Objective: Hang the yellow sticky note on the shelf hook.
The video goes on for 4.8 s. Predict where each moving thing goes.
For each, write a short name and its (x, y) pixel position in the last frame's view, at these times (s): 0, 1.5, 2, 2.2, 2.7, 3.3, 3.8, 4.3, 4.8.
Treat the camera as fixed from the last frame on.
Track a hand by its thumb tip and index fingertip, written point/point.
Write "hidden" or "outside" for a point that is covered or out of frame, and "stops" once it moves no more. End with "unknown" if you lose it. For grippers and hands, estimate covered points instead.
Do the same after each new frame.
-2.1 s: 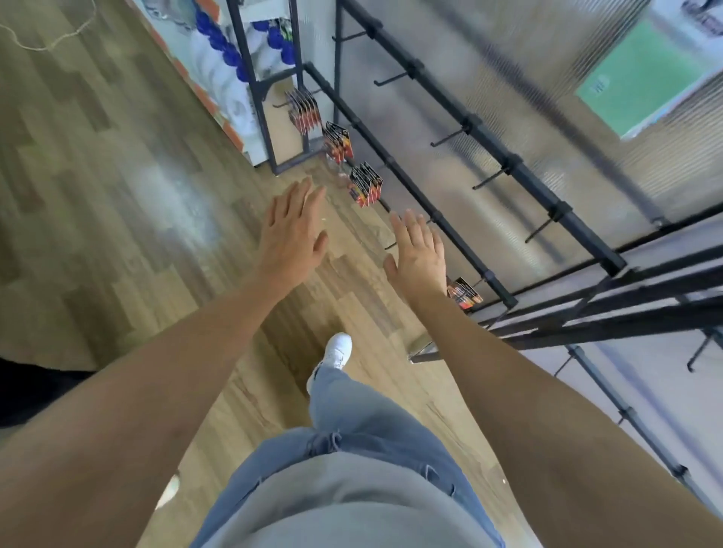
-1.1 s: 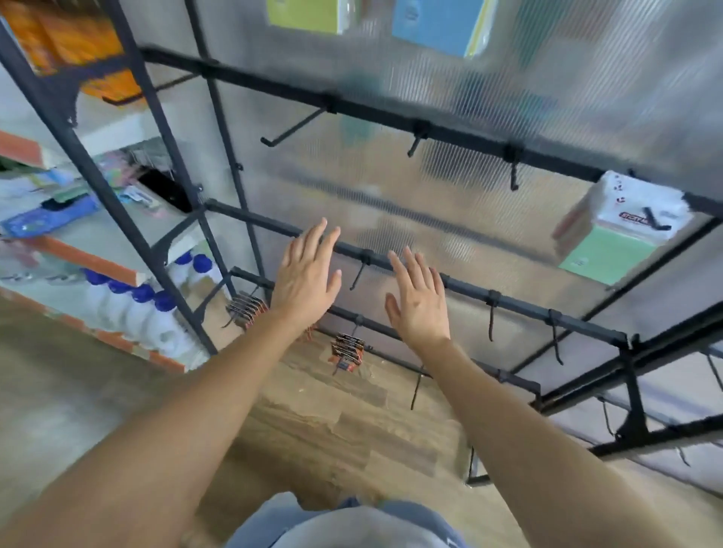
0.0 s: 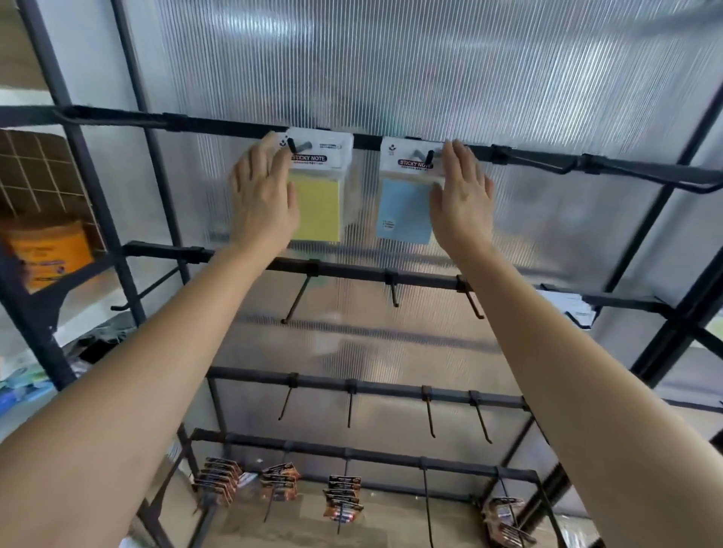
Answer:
yellow sticky note pack: (316, 188) (302, 196) (308, 268) (319, 310) (405, 374) (656, 467) outside outside outside
blue sticky note pack: (407, 191) (415, 206) (409, 263) (422, 313) (495, 382) outside outside outside outside
left hand: (285, 183)/(283, 148) (280, 129)/(275, 130) (285, 206)/(284, 208) (300, 258)/(300, 262) (391, 326)/(389, 331) (627, 416)/(625, 420) outside outside outside
right hand: (439, 179)/(452, 138) (461, 146)/(454, 153) (456, 218)/(444, 222) (468, 278)/(456, 281) (547, 353)/(534, 357) outside outside outside outside

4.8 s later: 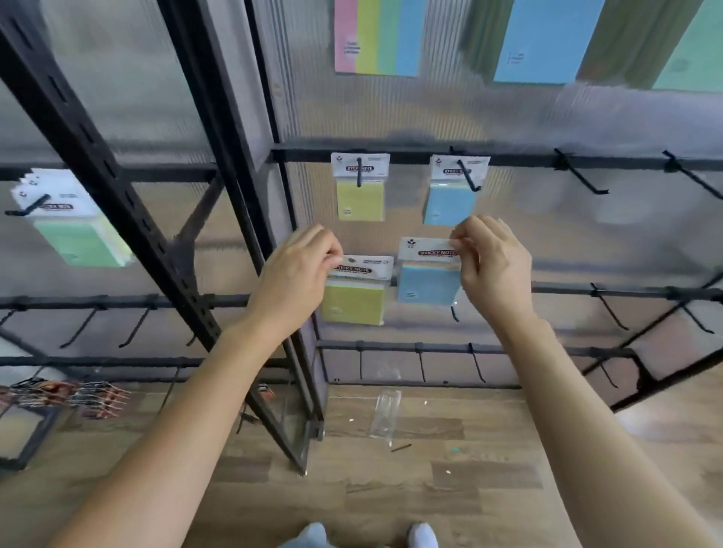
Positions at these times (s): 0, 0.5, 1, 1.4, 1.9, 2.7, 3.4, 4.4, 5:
yellow sticky note pack: (356, 289) (359, 232) (356, 213) (352, 214) (356, 196) (353, 188) stops
blue sticky note pack: (429, 271) (452, 253) (450, 231) (441, 229) (445, 226) (477, 231) (463, 218) (454, 190) (454, 190)
left hand: (333, 253)/(333, 261) (350, 195)/(349, 200) (347, 178)/(345, 182) (346, 178)/(342, 179) (348, 159)/(343, 161) (425, 235)/(415, 205) (415, 216)/(406, 185) (419, 220)/(408, 193) (406, 318)/(394, 280)
right hand: (466, 239)/(459, 243) (483, 211)/(482, 219) (480, 187)/(475, 198) (470, 185)/(467, 196) (471, 181)/(469, 192) (509, 192)/(507, 199) (488, 175)/(485, 180) (470, 195)/(488, 154) (450, 309)/(453, 267)

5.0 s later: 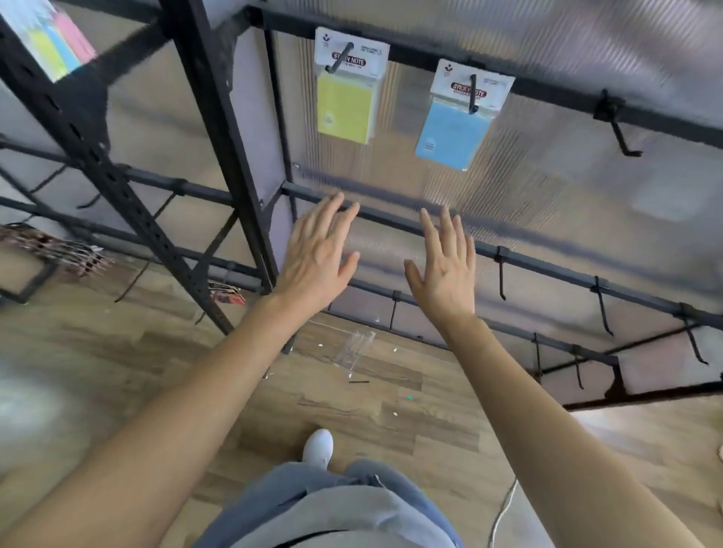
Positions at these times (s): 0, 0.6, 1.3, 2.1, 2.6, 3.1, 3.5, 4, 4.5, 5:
left hand: (353, 251)/(351, 205) (275, 392)/(245, 347) outside outside outside outside outside outside outside outside
right hand: (410, 256)/(427, 209) (346, 358)/(333, 309) (96, 409)/(57, 354) outside outside outside outside outside outside outside

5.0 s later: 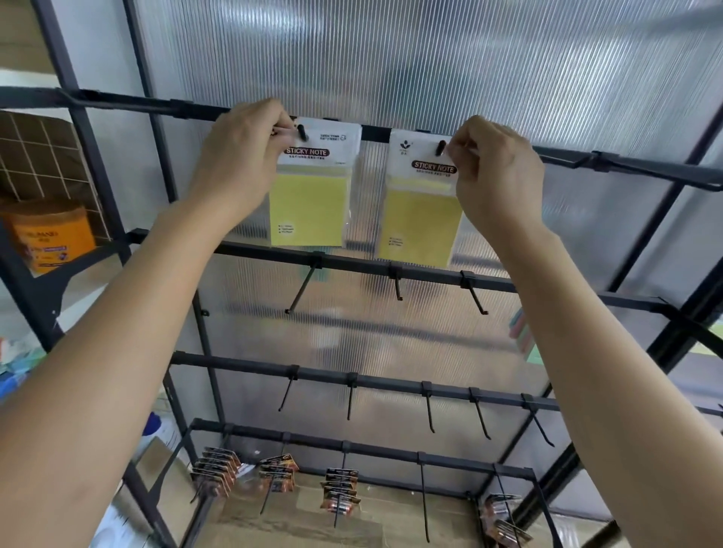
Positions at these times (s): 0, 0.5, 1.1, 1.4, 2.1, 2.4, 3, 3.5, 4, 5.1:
yellow sticky note pack: (313, 183) (318, 218) (401, 346) (429, 370) (536, 437) (673, 507) outside outside outside outside
yellow sticky note pack: (424, 200) (419, 236) (477, 355) (498, 385) (596, 459) outside outside outside outside outside
left hand: (288, 126)/(285, 126) (293, 153)/(290, 154) (377, 304)/(375, 306) (406, 334)/(403, 339) (514, 399)/(504, 404) (631, 463)/(620, 467) outside outside outside outside
right hand: (461, 142)/(458, 147) (460, 181)/(453, 184) (517, 315)/(507, 321) (542, 353)/(531, 360) (655, 442)/(643, 445) outside outside outside outside outside

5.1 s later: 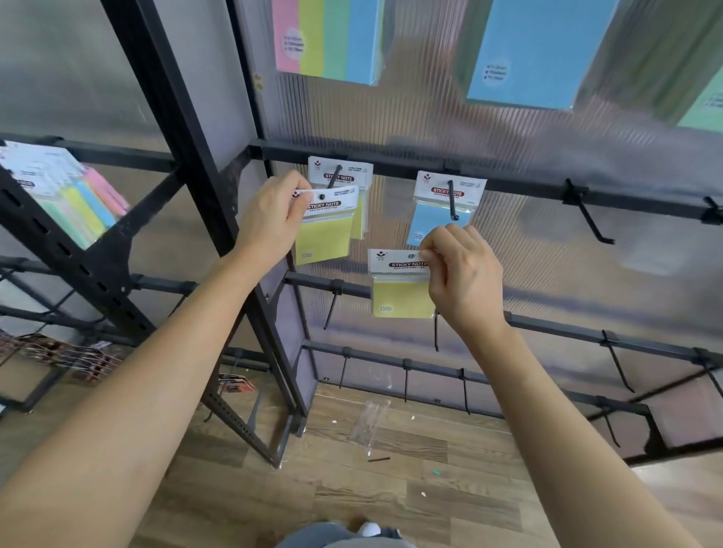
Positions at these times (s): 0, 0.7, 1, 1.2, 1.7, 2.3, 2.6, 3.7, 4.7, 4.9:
yellow sticky note pack: (325, 226) (341, 198) (339, 195) (332, 194) (332, 194) (332, 194) (332, 194) hidden hidden hidden
yellow sticky note pack: (401, 284) (406, 263) (407, 267) (417, 269) (443, 261) (402, 258) (340, 242) (340, 204) (344, 200) (344, 200)
left hand: (307, 189)/(303, 193) (330, 162)/(321, 167) (328, 175)/(309, 160) (336, 217)/(312, 185) (379, 251)/(378, 213) (334, 235)/(330, 194) (276, 233)/(265, 194) (276, 230)/(271, 199) (257, 390)/(249, 347) (216, 455)/(205, 409)
right hand: (430, 245)/(431, 256) (434, 224)/(433, 236) (436, 225)/(435, 236) (447, 232)/(444, 243) (479, 226)/(476, 233) (432, 215)/(428, 225) (359, 202)/(357, 210) (354, 168)/(361, 170) (317, 359)/(318, 308) (283, 409)/(278, 354)

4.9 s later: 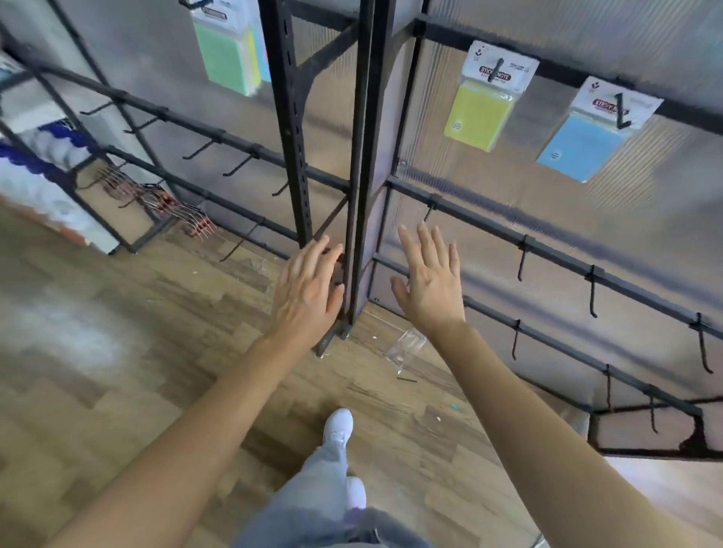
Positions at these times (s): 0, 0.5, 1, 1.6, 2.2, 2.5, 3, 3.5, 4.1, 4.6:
left hand: (338, 284)/(336, 247) (210, 291)/(197, 247) (43, 207)/(27, 166) outside outside outside outside outside outside outside
right hand: (397, 266)/(406, 219) (258, 282)/(246, 235) (90, 202)/(72, 145) (10, 70)/outside outside outside outside outside outside outside

